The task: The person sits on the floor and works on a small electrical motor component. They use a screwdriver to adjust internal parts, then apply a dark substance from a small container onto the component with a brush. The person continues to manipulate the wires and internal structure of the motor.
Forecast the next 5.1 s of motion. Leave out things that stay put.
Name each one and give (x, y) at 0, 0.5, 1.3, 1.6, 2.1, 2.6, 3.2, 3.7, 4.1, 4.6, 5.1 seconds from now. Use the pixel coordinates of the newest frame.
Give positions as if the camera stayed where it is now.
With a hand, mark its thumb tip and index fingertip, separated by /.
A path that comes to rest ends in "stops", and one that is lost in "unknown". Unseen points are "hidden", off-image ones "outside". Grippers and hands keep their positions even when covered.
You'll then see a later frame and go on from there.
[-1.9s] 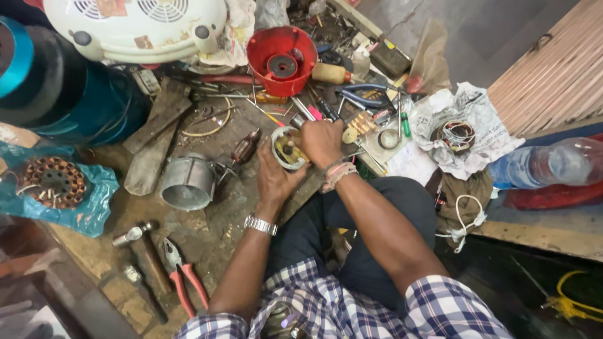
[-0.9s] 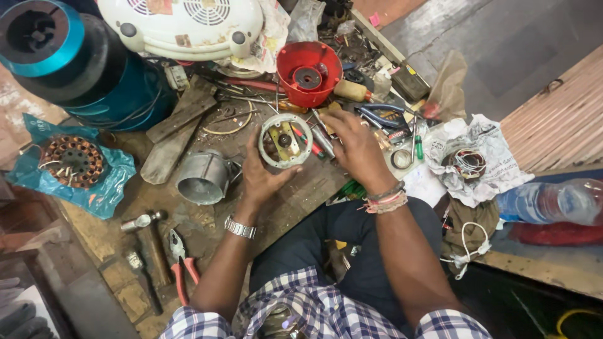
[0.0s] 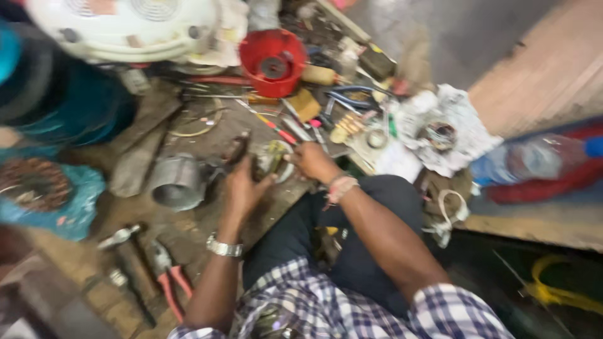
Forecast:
round metal motor end bracket: (275, 160) (293, 163) (275, 161) stops
motor stator with white wires: (438, 135) (441, 125) (296, 131) (257, 149) (254, 145) (239, 138) (246, 140) (274, 152) (271, 158) (265, 154) (266, 155)
left hand: (272, 177)/(252, 162) (270, 181)/(254, 156) (244, 138)/(266, 126) (235, 143)/(254, 134) (234, 140)/(241, 125) (220, 139)/(236, 132) (224, 134)/(235, 116) (251, 130)/(270, 132) (254, 132)/(273, 146) (242, 131)/(260, 137) (246, 128)/(263, 146)
right hand: (284, 156)/(293, 165) (433, 117)/(441, 103) (291, 153)/(290, 104) (272, 152)/(270, 118) (270, 154)/(267, 132) (319, 118)/(323, 114) (307, 118)/(304, 108) (277, 141)/(270, 129) (327, 84)/(320, 83) (281, 140)/(277, 128) (273, 146)/(261, 136)

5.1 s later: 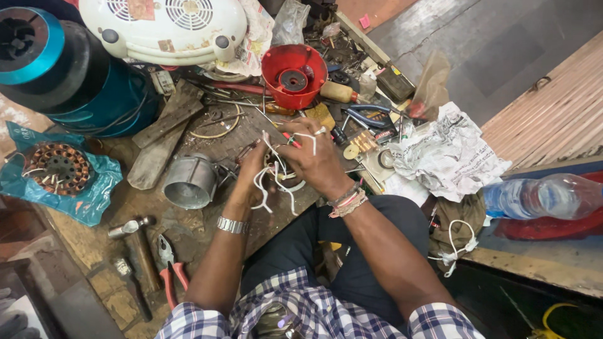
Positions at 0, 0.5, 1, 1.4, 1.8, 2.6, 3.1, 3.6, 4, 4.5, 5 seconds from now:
round metal motor end bracket: (292, 183) (292, 183) (292, 183) (292, 183) (292, 183) (292, 183) (292, 183) (292, 183) (286, 139) (337, 100) (346, 103)
motor stator with white wires: (280, 165) (283, 168) (271, 149) (274, 143) (247, 132) (285, 154) (274, 186) (249, 199) (262, 190) (290, 172) (279, 173)
left hand: (264, 136)/(278, 154) (270, 145)/(279, 157) (249, 134)/(272, 138) (250, 130)/(272, 133) (222, 117)/(245, 118) (266, 130)/(284, 137) (265, 156)/(277, 165) (235, 190)/(249, 189) (262, 189)/(260, 182) (294, 167)/(282, 162) (274, 165)/(266, 149)
right hand: (288, 156)/(277, 146) (319, 122)/(316, 113) (314, 128)/(311, 125) (279, 166)/(273, 142) (283, 204)/(268, 207) (297, 155)/(297, 127) (335, 120)/(328, 118) (308, 156)/(297, 141) (319, 139)/(312, 122) (355, 115)/(369, 83) (353, 114)/(373, 81)

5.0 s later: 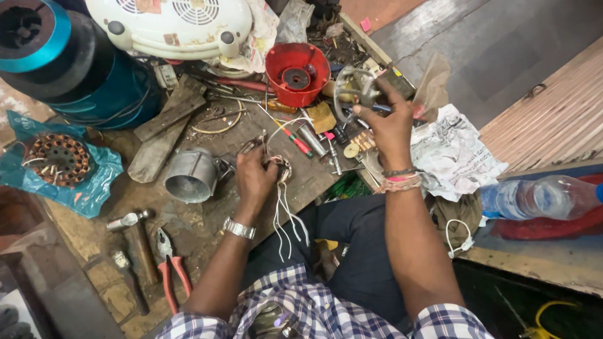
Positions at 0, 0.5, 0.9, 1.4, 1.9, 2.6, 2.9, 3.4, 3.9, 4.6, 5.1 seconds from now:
round metal motor end bracket: (355, 94) (341, 103) (320, 112) (319, 106) (295, 124) (311, 119) (308, 117) (304, 119) (290, 130) (271, 160) (277, 157)
left hand: (274, 162)/(266, 146) (283, 146)/(278, 124) (271, 134)/(273, 128) (275, 136)/(276, 137) (276, 139)/(278, 127) (278, 127)/(275, 128) (277, 129)/(275, 130) (277, 132)/(274, 135) (281, 138)/(279, 126) (270, 133)/(272, 113) (243, 108)/(237, 90)
right hand: (355, 112)/(375, 81) (348, 111)/(349, 94) (335, 116)/(328, 108) (332, 112)/(328, 101) (306, 140)/(311, 105) (327, 111)/(319, 112) (325, 113)/(316, 118) (312, 120)/(312, 120) (295, 140)/(301, 122) (285, 168)/(279, 145) (288, 167)/(287, 144)

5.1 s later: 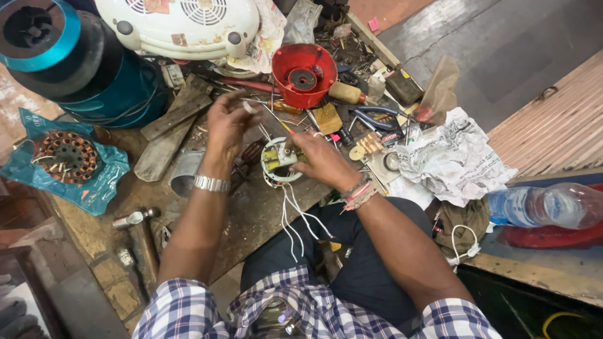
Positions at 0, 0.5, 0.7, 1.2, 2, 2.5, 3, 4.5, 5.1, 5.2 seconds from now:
round metal motor end bracket: (282, 159) (286, 152) (287, 151) (289, 143) (288, 138) (283, 143) (278, 148) (275, 176) (280, 171) (280, 170)
left hand: (249, 108)/(243, 91) (268, 214)/(300, 195) (295, 231)/(307, 222) (279, 158)/(280, 154) (279, 158)/(280, 150) (278, 155)/(265, 141) (278, 158)/(274, 151) (251, 196)/(236, 178) (283, 193)/(272, 156) (283, 190)/(271, 156)
right hand: (293, 169)/(292, 145) (294, 156)/(298, 133) (294, 156)/(299, 132) (298, 142)/(302, 128) (300, 136)/(303, 128) (294, 144)/(298, 129) (289, 152)/(292, 133) (287, 179)/(273, 161) (324, 147)/(321, 127) (324, 149)/(321, 130)

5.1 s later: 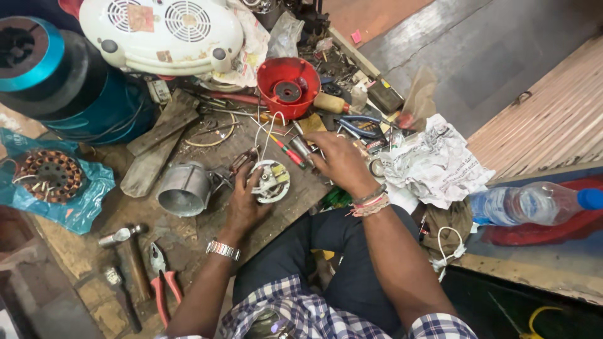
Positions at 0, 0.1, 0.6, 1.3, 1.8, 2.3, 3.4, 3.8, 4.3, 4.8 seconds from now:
round metal motor end bracket: (269, 181) (268, 181) (260, 157) (271, 147) (271, 149) (274, 145) (275, 153) (275, 153) (271, 150) (220, 130)
motor stator with white wires: (269, 185) (268, 184) (273, 161) (283, 154) (281, 157) (280, 152) (281, 157) (281, 156) (276, 156) (230, 137)
left hand: (273, 203)/(261, 167) (272, 200)/(260, 167) (262, 171)/(261, 155) (243, 148)/(266, 139) (241, 149)/(273, 137) (243, 145)/(278, 135) (247, 146)/(278, 141) (246, 147)/(276, 139) (240, 149)/(271, 139) (183, 134)/(223, 122)
right hand: (310, 156)/(307, 137) (310, 158)/(307, 140) (294, 166)/(303, 129) (280, 180)/(296, 134) (278, 181)/(292, 135) (274, 176)/(293, 126) (274, 182)/(286, 130) (273, 180)/(287, 129) (274, 182)/(282, 129) (319, 135)/(335, 104)

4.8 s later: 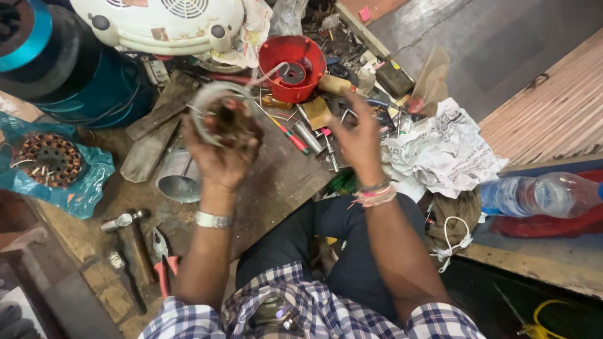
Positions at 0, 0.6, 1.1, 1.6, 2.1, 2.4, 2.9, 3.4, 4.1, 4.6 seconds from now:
round metal motor end bracket: (221, 113) (200, 132) (209, 137) (207, 142) (200, 145) (212, 152) (251, 169) (269, 152) (286, 154) (278, 155)
motor stator with white wires: (232, 121) (208, 140) (218, 146) (214, 150) (207, 153) (225, 159) (264, 172) (271, 161) (287, 161) (283, 161)
red plastic housing: (291, 68) (291, 68) (291, 68) (304, 83) (305, 80) (304, 69) (300, 75) stops
left hand: (183, 118)/(224, 104) (157, 138)/(204, 123) (170, 142)/(209, 126) (166, 147)/(207, 134) (158, 152)/(202, 136) (173, 157)/(211, 143) (236, 164)/(251, 157) (286, 165)/(253, 136) (302, 172)/(274, 137) (228, 238)/(221, 231)
right hand: (325, 119)/(342, 86) (297, 167)/(294, 158) (304, 129)/(299, 89) (304, 140)/(293, 117) (304, 142)/(296, 115) (302, 138)/(294, 109) (287, 190)/(284, 151) (287, 175)/(287, 145) (313, 165)/(316, 152) (321, 197)/(326, 185)

